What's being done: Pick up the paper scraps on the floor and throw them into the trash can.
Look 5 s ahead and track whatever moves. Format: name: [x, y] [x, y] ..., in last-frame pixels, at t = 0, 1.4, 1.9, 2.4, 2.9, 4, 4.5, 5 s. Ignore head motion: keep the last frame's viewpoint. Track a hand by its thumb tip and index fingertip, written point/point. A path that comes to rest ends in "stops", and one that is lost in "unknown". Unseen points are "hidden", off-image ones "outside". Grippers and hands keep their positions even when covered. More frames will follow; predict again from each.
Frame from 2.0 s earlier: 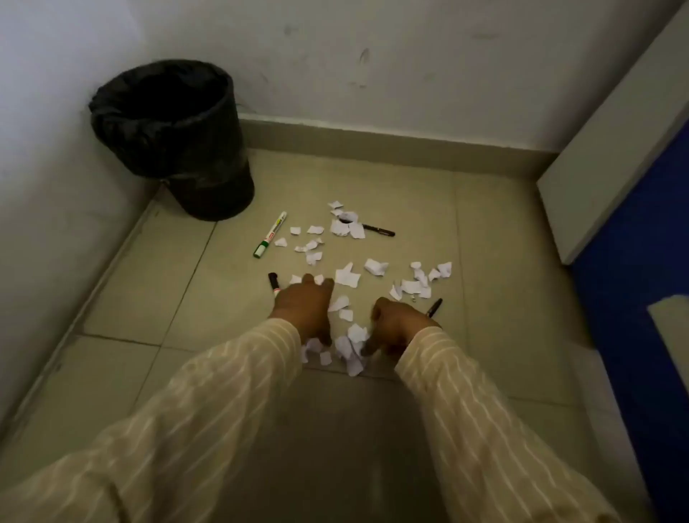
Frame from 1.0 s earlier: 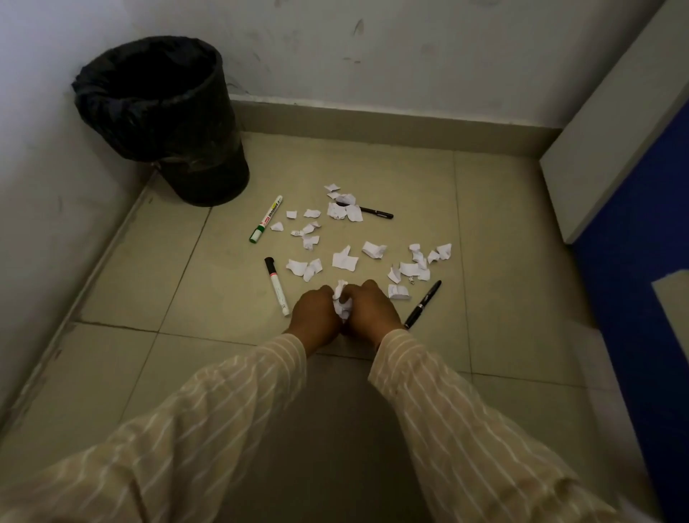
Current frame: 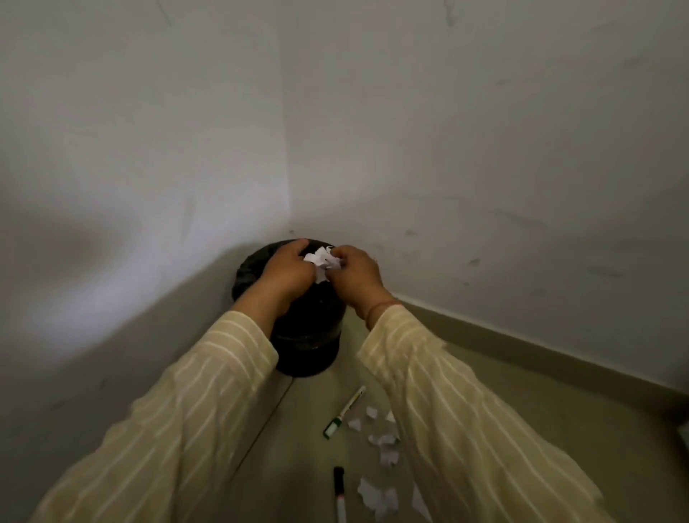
bunch of white paper scraps: hidden outside outside outside outside [307, 246] hidden hidden
left hand: [321, 272]/[314, 246] outside/[424, 511] outside outside/[428, 522] outside [300, 255]/[301, 257] [358, 311]/[370, 303] [378, 465]/[379, 440]
right hand: [327, 272]/[327, 260] outside outside outside outside [312, 267]/[308, 259] [381, 347]/[376, 348] outside

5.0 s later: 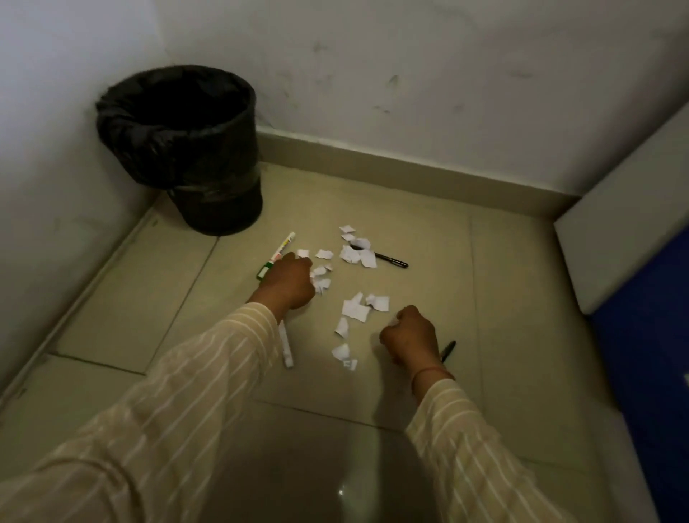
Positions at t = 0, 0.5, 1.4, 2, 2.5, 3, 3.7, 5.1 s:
bunch of white paper scraps: [354, 310] [354, 307] [347, 346] [344, 302] [202, 44] [199, 85] hidden hidden
bunch of white paper scraps: [356, 250] [356, 250] [356, 250] [356, 250] [356, 250] [356, 250] [356, 250] [331, 275]
left hand: [307, 286]/[307, 269] [313, 287]/[318, 258] [340, 376]/[340, 313] [349, 315]/[348, 311] [194, 63]/[195, 67] [156, 78]/[158, 65] [312, 252]/[321, 233] [313, 291]/[315, 264]
right hand: [388, 333]/[396, 324] [374, 305]/[384, 294] [347, 385]/[347, 323] [340, 319]/[345, 312] [190, 60]/[207, 70] [189, 36]/[206, 51] [359, 280]/[363, 268] [362, 243]/[361, 244]

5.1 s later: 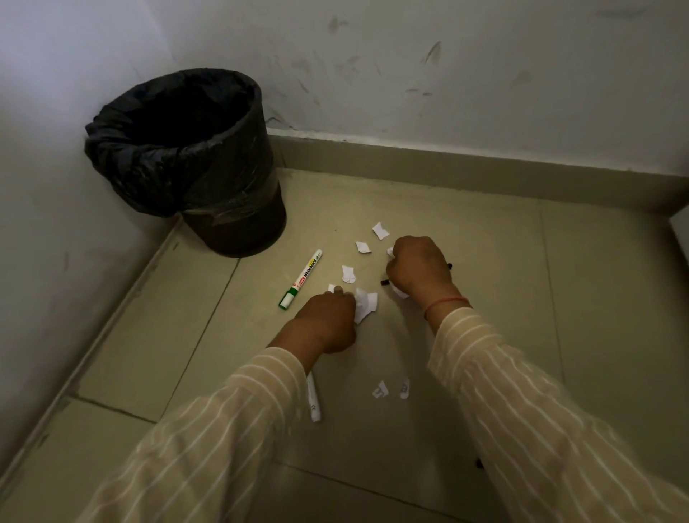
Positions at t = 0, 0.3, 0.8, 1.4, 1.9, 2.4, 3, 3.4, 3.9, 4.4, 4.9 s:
bunch of white paper scraps: [366, 300] [360, 300] [361, 331] [384, 369] [386, 382] [393, 358] [274, 103] [162, 137] hidden hidden hidden
left hand: [344, 324]/[347, 288] [344, 328]/[346, 294] [352, 358]/[358, 329] [356, 364]/[358, 343] [370, 431]/[373, 358] [390, 377]/[392, 364] [251, 124]/[252, 108] [131, 72]/[145, 80] [112, 10]/[171, 71] [53, 20]/[157, 78] [238, 378]/[271, 409]
right hand: [402, 262]/[401, 261] [366, 280]/[357, 255] [370, 346]/[362, 335] [436, 369]/[413, 357] [391, 442]/[391, 354] [382, 375]/[390, 382] [244, 123]/[251, 114] [171, 80]/[155, 79] [200, 121]/[181, 111] [231, 211]/[217, 204] [282, 474]/[274, 450]

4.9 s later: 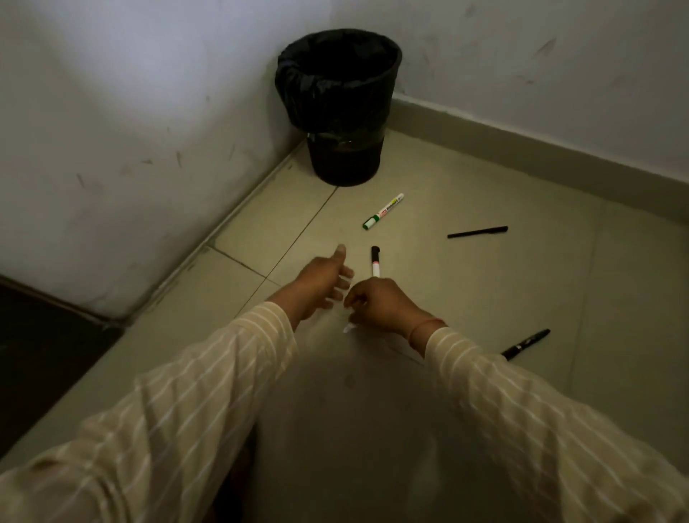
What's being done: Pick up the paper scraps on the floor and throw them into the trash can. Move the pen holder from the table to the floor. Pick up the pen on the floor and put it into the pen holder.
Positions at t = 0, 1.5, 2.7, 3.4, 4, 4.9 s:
cream octagonal pen holder: hidden hidden hidden hidden [490, 241] [458, 263]
thick black pen with silver trim: [525, 345] [525, 345] [525, 345] [525, 345] [525, 345] [513, 353]
left hand: [342, 247]/[354, 280] outside unknown
right hand: [354, 321]/[349, 308] [360, 12]/[356, 25] unknown

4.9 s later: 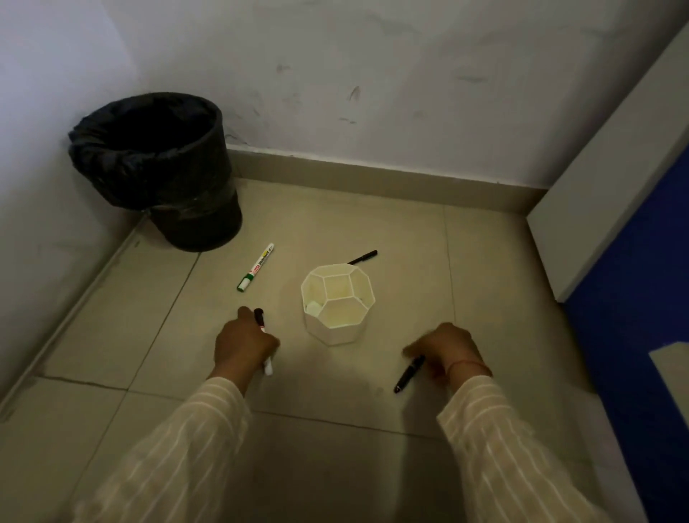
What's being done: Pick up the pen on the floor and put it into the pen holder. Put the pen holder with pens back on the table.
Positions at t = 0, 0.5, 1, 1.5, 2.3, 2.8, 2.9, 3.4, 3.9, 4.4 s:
cream octagonal pen holder: [337, 303] [337, 303] [337, 303] [337, 303] [337, 303] [337, 303] [337, 303] [337, 303] [361, 219] hidden
white marker with black cap: [264, 341] [284, 263] [313, 280] [308, 290] [308, 290] [308, 290] [308, 290] [308, 290] [326, 231] hidden
white marker with green cap: [256, 267] [256, 267] [256, 267] [261, 264] [313, 245] [322, 259] [320, 261] [321, 260] [336, 185] outside
thick black pen with silver trim: [410, 372] [395, 268] [362, 285] [362, 286] [362, 286] [362, 286] [362, 286] [362, 286] [391, 209] outside
slim black pen: [363, 258] [363, 258] [363, 258] [353, 262] [414, 290] [356, 276] [349, 292] [329, 319] [345, 248] outside
left hand: [277, 345]/[255, 331] [291, 270]/[269, 240] [320, 269]/[296, 249] [255, 289]/[249, 273] [310, 241]/[308, 213] [319, 245]/[317, 221] [325, 257]/[319, 230] [289, 314]/[295, 283] [329, 251]/[329, 201] unknown
right hand: [401, 357]/[424, 358] [391, 271]/[396, 268] [364, 269]/[371, 272] [370, 269]/[358, 254] [409, 280]/[417, 287] [358, 273]/[362, 273] [347, 295]/[353, 292] [379, 323]/[379, 283] [356, 263]/[392, 204] unknown

